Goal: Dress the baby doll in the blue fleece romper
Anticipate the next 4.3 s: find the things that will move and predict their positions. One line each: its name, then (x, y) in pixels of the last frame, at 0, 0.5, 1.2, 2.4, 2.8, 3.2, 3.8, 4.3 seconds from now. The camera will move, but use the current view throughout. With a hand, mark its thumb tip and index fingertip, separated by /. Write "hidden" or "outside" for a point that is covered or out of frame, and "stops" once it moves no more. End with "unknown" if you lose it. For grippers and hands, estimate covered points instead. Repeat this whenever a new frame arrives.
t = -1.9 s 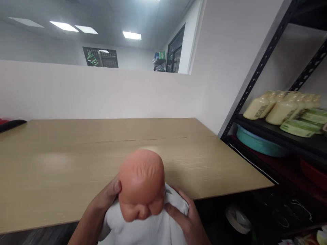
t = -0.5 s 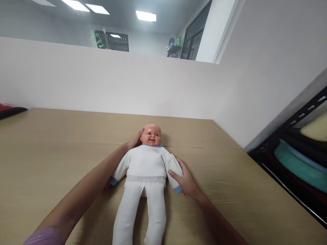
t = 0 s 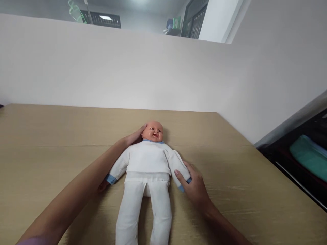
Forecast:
left hand: (146, 125)/(153, 132) (150, 127)/(154, 131) (149, 127)/(148, 137) unknown
right hand: (176, 171)/(178, 162) (177, 170)/(178, 163) (178, 171)/(180, 164) outside outside outside outside outside

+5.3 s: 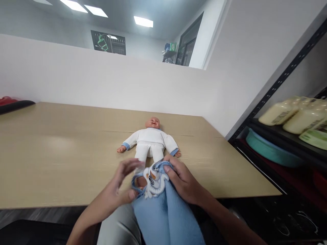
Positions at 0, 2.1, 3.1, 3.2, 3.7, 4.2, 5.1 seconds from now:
blue fleece romper: (163, 208) (155, 203) (149, 210) (151, 207) (143, 204) (141, 202) (144, 201)
left hand: (137, 187)/(136, 164) (146, 180)/(149, 181) (140, 200)/(141, 188) (143, 196)/(143, 184) (133, 201)/(128, 191) (130, 196)/(132, 172) (134, 185)/(136, 160)
right hand: (164, 167)/(164, 174) (154, 177)/(145, 171) (147, 242)/(139, 196) (144, 216)/(141, 196) (151, 201)/(143, 185) (149, 197)/(143, 174) (152, 189)/(146, 181)

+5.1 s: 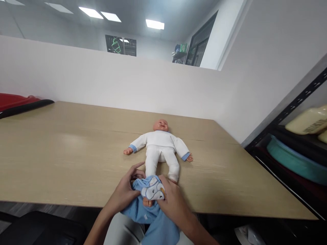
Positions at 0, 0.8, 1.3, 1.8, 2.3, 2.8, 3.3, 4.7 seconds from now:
blue fleece romper: (152, 210) (158, 204) (160, 188) (156, 175) (157, 178) (159, 181) (166, 182) (169, 187)
left hand: (142, 191)/(145, 164) (144, 178)/(146, 156) (145, 176)/(149, 154) (141, 156)/(144, 151) (162, 163)/(166, 152) (168, 174)/(170, 159) (175, 181)/(175, 170) (167, 188)/(170, 184)
right hand: (161, 197)/(155, 188) (162, 182)/(156, 183) (159, 174)/(157, 165) (166, 153)/(161, 153) (165, 161)/(163, 157) (170, 177)/(166, 165) (174, 167)/(172, 161) (178, 187)/(178, 176)

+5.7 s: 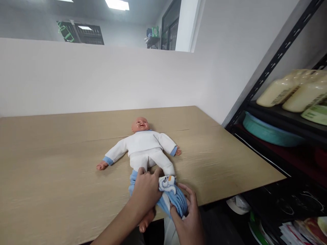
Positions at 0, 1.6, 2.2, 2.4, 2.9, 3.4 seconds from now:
blue fleece romper: (165, 195) (155, 190) (152, 180) (151, 180) (153, 180) (144, 171)
right hand: (171, 203)/(180, 186) (171, 190)/(166, 175) (166, 173)/(165, 163) (169, 179)/(163, 170) (163, 143)/(163, 150) (158, 147)/(158, 148)

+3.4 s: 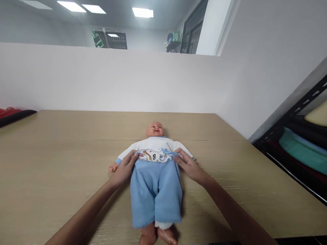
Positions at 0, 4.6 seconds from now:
baby doll in white outfit: (155, 158) (161, 151)
blue fleece romper: (156, 182) (168, 173)
left hand: (142, 154)/(142, 160) (147, 155)/(152, 154)
right hand: (173, 159)/(172, 159) (180, 151)/(183, 156)

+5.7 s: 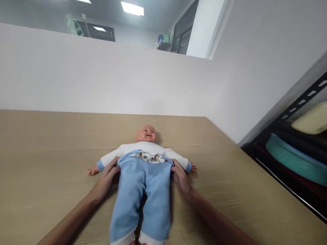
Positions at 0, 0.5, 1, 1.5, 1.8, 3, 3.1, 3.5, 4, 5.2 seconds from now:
baby doll in white outfit: (146, 162) (144, 162) (144, 161) (141, 163) (140, 163) (138, 164) (139, 164) (139, 164) (140, 164) (138, 166)
left hand: (124, 168)/(125, 164) (122, 160)/(122, 162) (117, 161)/(118, 161) (107, 165)/(108, 164) (111, 148)/(111, 153) (97, 173)/(94, 173) (100, 172)/(97, 171) (97, 173)/(98, 165) (159, 158)/(159, 156) (158, 152)/(152, 152)
right hand: (170, 168)/(168, 164) (160, 144)/(157, 139) (114, 157)/(109, 156) (127, 156)/(119, 156) (124, 159)/(118, 159) (135, 144)/(134, 142) (133, 143)/(134, 142) (157, 165)/(156, 163) (178, 168)/(177, 156) (166, 152)/(162, 155)

